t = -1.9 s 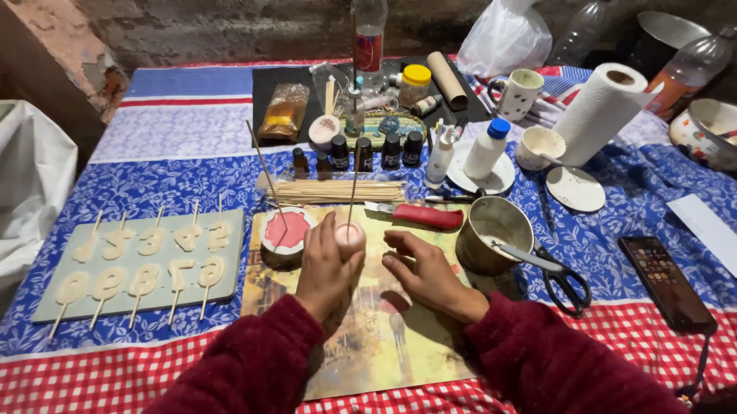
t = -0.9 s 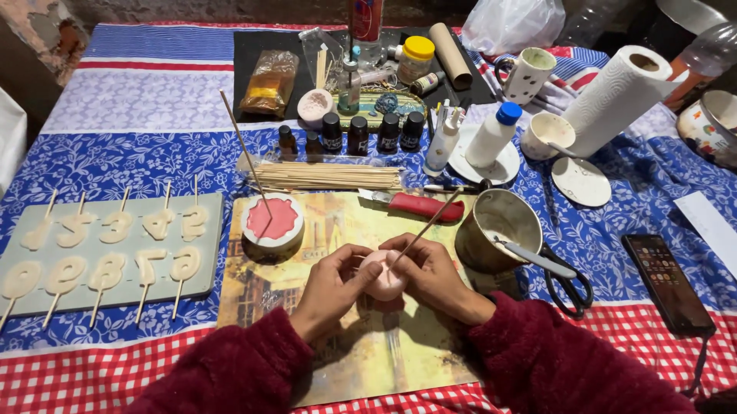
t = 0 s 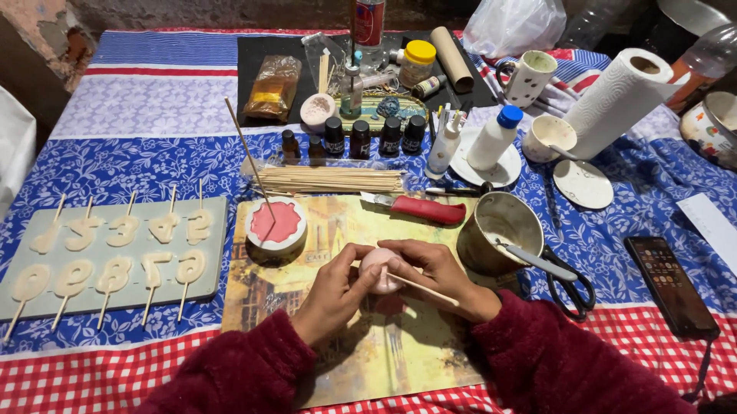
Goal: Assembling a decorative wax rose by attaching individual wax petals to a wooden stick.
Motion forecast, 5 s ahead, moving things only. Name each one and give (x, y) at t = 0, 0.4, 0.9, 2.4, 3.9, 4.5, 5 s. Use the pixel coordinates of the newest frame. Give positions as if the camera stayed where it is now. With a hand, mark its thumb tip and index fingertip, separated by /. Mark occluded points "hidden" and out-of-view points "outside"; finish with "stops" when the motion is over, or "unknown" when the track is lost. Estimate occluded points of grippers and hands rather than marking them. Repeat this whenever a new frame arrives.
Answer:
pale pink silicone mold: (381, 269) (381, 270) (380, 273) (384, 289) (376, 292) (379, 295) (379, 298)
pink wax rose on a wooden stick: (381, 273) (382, 274) (381, 279) (387, 295) (380, 299) (379, 286) (377, 286)
left hand: (378, 268)/(377, 255) (371, 265)/(377, 252) (370, 282)/(374, 244) (380, 281)/(386, 265) (372, 304)/(383, 261) (363, 280)/(366, 243) (365, 282)/(374, 259)
right hand: (390, 263)/(382, 245) (393, 265)/(383, 244) (389, 273)/(378, 247) (385, 281)/(387, 276) (389, 280)/(377, 260) (397, 270)/(383, 267) (394, 275)/(379, 272)

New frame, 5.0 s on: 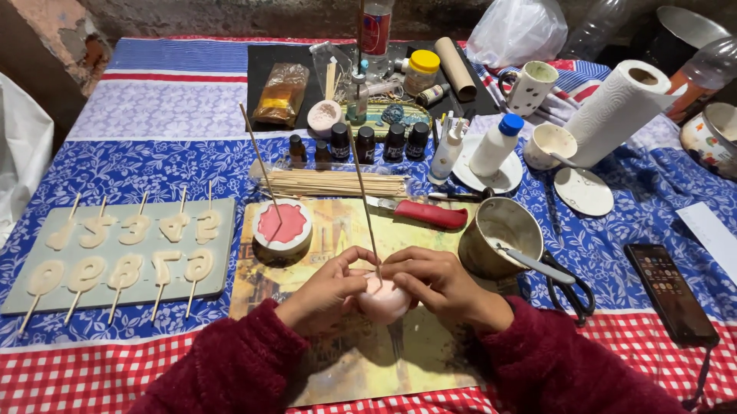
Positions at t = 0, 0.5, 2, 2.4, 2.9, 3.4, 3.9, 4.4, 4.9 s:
pale pink silicone mold: (383, 300) (382, 300) (386, 292) (386, 296) (390, 292) (382, 281) (376, 273) (372, 277) (372, 278)
pink wax rose on a wooden stick: (381, 289) (380, 286) (383, 281) (385, 288) (389, 295) (382, 287) (373, 279) (366, 280) (365, 280)
left hand: (369, 284)/(379, 262) (367, 287)/(385, 263) (374, 276)/(393, 255) (375, 304)/(402, 266) (371, 287)/(397, 271) (362, 270)/(392, 266) (359, 248)/(391, 256) (358, 254)/(374, 258) (360, 251)/(387, 258)
right hand: (399, 278)/(384, 274) (395, 327)/(387, 280) (398, 309)/(403, 294) (407, 316)/(402, 315) (415, 304)/(418, 304) (408, 296)/(410, 287) (396, 300)/(397, 284) (388, 304)/(390, 284) (389, 307)/(399, 294)

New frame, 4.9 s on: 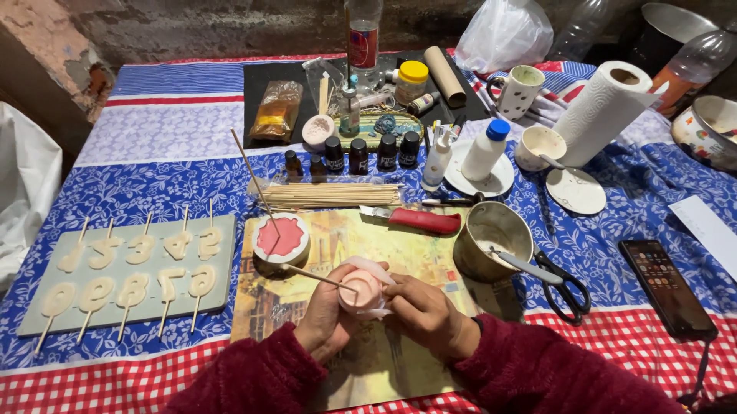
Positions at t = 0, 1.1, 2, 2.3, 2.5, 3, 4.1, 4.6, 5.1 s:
pale pink silicone mold: (366, 286) (363, 283) (368, 276) (372, 274) (376, 273) (381, 280) (379, 302) (362, 295) (362, 298)
pink wax rose on a wooden stick: (359, 289) (362, 288) (380, 283) (382, 282) (387, 280) (391, 277) (415, 245) (413, 282) (428, 314)
left hand: (353, 260)/(380, 266) (352, 261)/(369, 241) (363, 269)/(364, 242) (370, 270)/(379, 266) (376, 264)/(381, 255) (376, 264)/(382, 258) (367, 257)/(362, 253) (348, 244)/(353, 250) (368, 314)/(376, 249)
right hand: (383, 314)/(392, 300) (367, 323)/(380, 288) (369, 290)/(372, 280) (372, 288)/(377, 284) (376, 285)/(379, 284) (381, 279)/(382, 279) (420, 252)/(406, 241) (443, 289)/(401, 257) (474, 298)/(399, 304)

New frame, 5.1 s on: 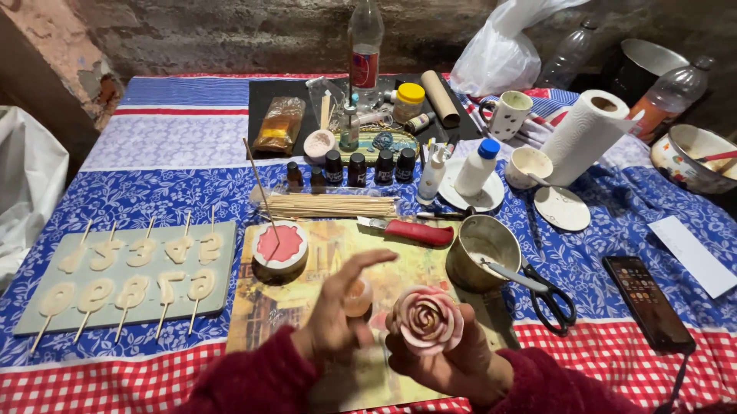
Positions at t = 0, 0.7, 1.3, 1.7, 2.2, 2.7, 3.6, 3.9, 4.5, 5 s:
pink wax rose on a wooden stick: (426, 321) (398, 346) (377, 314) (397, 300) (381, 297) (354, 274) (352, 243) (344, 219) (346, 193) (340, 200)
left hand: (369, 319)/(377, 257) (414, 375)/(385, 298) (378, 350)/(378, 292) (387, 340)/(406, 279) (364, 320)/(392, 295) (341, 308)/(366, 256) (371, 272)/(350, 223) (367, 244)/(340, 202) (370, 213)/(342, 177) (349, 209)/(343, 185)
right hand: (470, 306)/(398, 311) (399, 389)/(365, 348) (443, 306)/(439, 279) (483, 381)/(475, 289) (455, 363)/(427, 277) (412, 294)/(413, 263) (383, 287)/(385, 260) (383, 285)/(387, 260) (396, 268)/(416, 230) (403, 256)/(404, 243)

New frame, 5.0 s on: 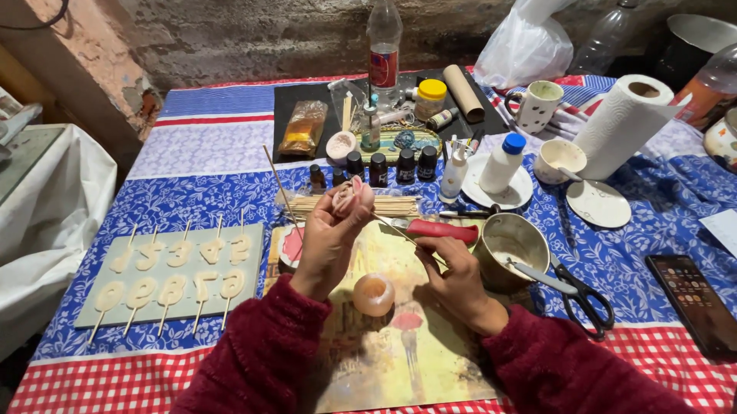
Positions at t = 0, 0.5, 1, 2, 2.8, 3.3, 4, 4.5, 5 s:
pale pink silicone mold: (373, 294) (373, 294) (373, 294) (373, 294) (373, 294) (364, 296) (370, 293) (361, 285) (364, 287)
pink wax rose on a wooden stick: (352, 199) (414, 263) (391, 241) (352, 194) (360, 222) (345, 244) (339, 261) stops
left hand: (361, 208)/(356, 184) (419, 284)/(413, 229) (409, 272)/(388, 209) (359, 201)/(359, 180) (366, 239)/(367, 231) (385, 317)/(359, 256) (391, 321)/(371, 263) stops
right hand: (419, 254)/(419, 241) (399, 270)/(411, 242) (406, 262)/(411, 247) (410, 265)/(411, 247) (420, 253)/(427, 249) (397, 269)/(396, 260) (390, 282)/(391, 277) (478, 251)/(472, 247) (536, 230)/(538, 223)

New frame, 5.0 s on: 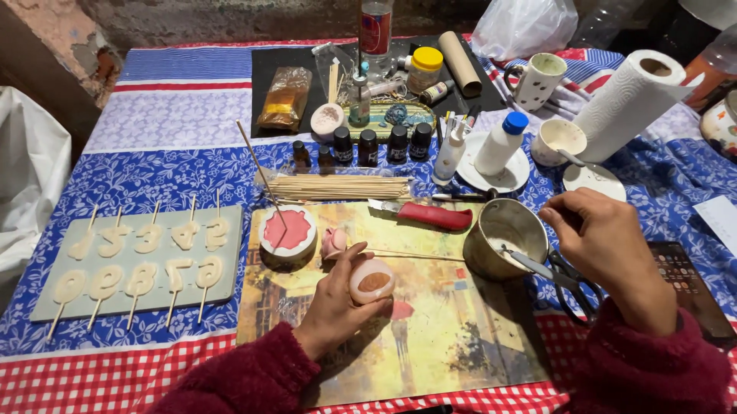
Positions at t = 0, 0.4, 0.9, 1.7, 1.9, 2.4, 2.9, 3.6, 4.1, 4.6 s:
pale pink silicone mold: (372, 283) (372, 282) (370, 282) (375, 284) (379, 290) (378, 295) (384, 297) (375, 292) (354, 280) (356, 289)
left hand: (387, 301)/(363, 244) (388, 300)/(364, 243) (387, 301)/(363, 243) (392, 303)/(364, 240) (399, 312)/(369, 242) (395, 313)/(375, 249) (395, 315)/(378, 253) (389, 312)/(369, 248) (379, 296)/(359, 250) (389, 316)/(354, 259)
right hand: (542, 214)/(544, 207) (598, 184)/(601, 185) (573, 115)/(577, 113) (480, 238)/(471, 224) (402, 314)/(390, 291) (401, 302)/(387, 283) (596, 111)/(597, 118) (563, 133)/(561, 123) (560, 125)/(558, 114) unknown

